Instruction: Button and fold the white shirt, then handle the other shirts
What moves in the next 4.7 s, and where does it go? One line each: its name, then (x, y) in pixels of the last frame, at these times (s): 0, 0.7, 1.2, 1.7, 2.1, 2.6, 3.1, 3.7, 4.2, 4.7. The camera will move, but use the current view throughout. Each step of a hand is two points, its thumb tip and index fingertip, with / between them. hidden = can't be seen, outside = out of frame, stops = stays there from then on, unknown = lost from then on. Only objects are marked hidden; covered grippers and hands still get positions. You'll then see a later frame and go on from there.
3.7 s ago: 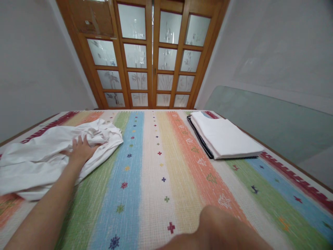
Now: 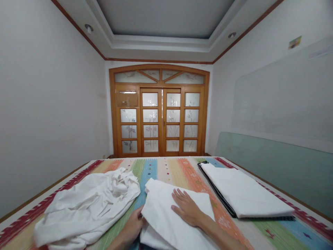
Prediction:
white button-up shirt: (176, 215) (178, 225) (182, 215) (179, 223) (178, 227) (165, 183) (166, 198) (174, 196) (174, 199) (177, 199)
left hand: (153, 220)/(156, 209) (153, 211)/(154, 214) (144, 217)/(145, 223) (152, 213)/(146, 198) (158, 201)/(156, 201) (156, 162)/(156, 163) (121, 185)/(120, 186) (135, 209)/(136, 208) (138, 225)/(142, 227) (143, 221)/(146, 219)
right hand: (172, 208)/(171, 196) (167, 198)/(164, 202) (203, 162)/(203, 164) (185, 175)/(179, 162) (169, 187)/(164, 184) (175, 160)/(172, 155) (203, 187)/(203, 185) (148, 205)/(144, 206) (137, 225)/(143, 227) (143, 218)/(147, 226)

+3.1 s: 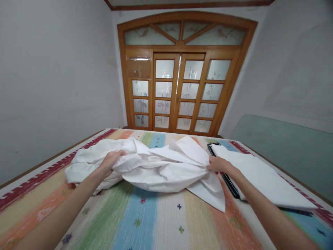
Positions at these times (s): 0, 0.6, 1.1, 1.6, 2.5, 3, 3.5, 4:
white button-up shirt: (169, 169) (177, 169) (176, 171) (179, 171) (178, 172) (178, 173) (176, 175) (169, 186)
left hand: (126, 152)/(126, 153) (139, 173)/(140, 172) (141, 184)/(144, 186) (145, 182)/(148, 181) (143, 185)/(142, 188) (140, 190)/(146, 179) (148, 190)/(149, 182) (146, 182)/(149, 183)
right hand: (208, 165)/(209, 163) (151, 171)/(147, 171) (140, 184)/(145, 186) (146, 180)/(149, 187) (160, 161)/(161, 165) (150, 182)/(150, 179) (152, 173)/(153, 177) (149, 175)/(152, 180)

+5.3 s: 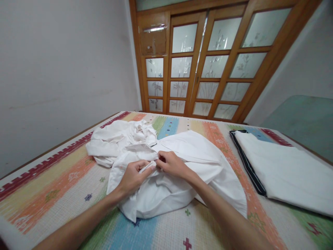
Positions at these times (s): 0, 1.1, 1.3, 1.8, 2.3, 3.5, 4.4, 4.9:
white button-up shirt: (177, 172) (177, 173) (177, 173) (176, 174) (172, 175) (170, 177) (171, 130) (161, 173)
left hand: (155, 168)/(156, 171) (152, 167)/(154, 171) (151, 167)/(153, 172) (151, 173)/(154, 176) (151, 175)/(153, 178) (164, 155)/(161, 156) (112, 114)/(118, 115) (140, 161)/(140, 163)
right hand: (157, 162)/(159, 165) (156, 165)/(156, 167) (156, 164)/(156, 166) (156, 166)/(157, 170) (173, 141)/(172, 146) (187, 150)/(176, 148) (232, 140)/(238, 126) (187, 169)/(187, 169)

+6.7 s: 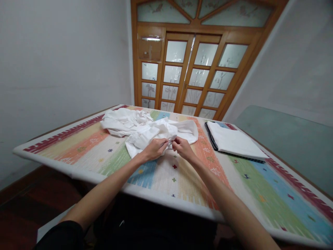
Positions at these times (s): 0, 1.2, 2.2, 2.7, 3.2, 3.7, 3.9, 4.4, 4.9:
left hand: (169, 144)/(171, 147) (164, 143)/(168, 143) (160, 155)/(164, 159) (146, 139)/(145, 139) (148, 138)/(154, 137) (161, 142)/(161, 137) (161, 144)/(161, 138) (162, 144)/(163, 147) (160, 145)/(163, 149)
right hand: (173, 143)/(173, 146) (167, 144)/(169, 146) (170, 146)/(169, 147) (189, 128)/(191, 133) (166, 141)/(168, 138) (166, 139)/(170, 143) (166, 139)/(168, 144) (166, 143)/(169, 147) (164, 147)/(167, 150)

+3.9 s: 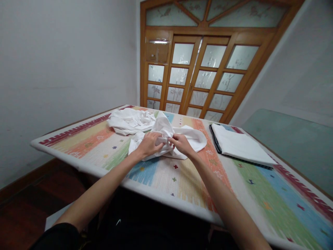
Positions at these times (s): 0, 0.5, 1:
left hand: (163, 144)/(163, 138) (164, 144)/(165, 146) (162, 145)/(165, 148)
right hand: (168, 139)/(170, 144) (168, 143)/(170, 147) (166, 146)/(169, 149)

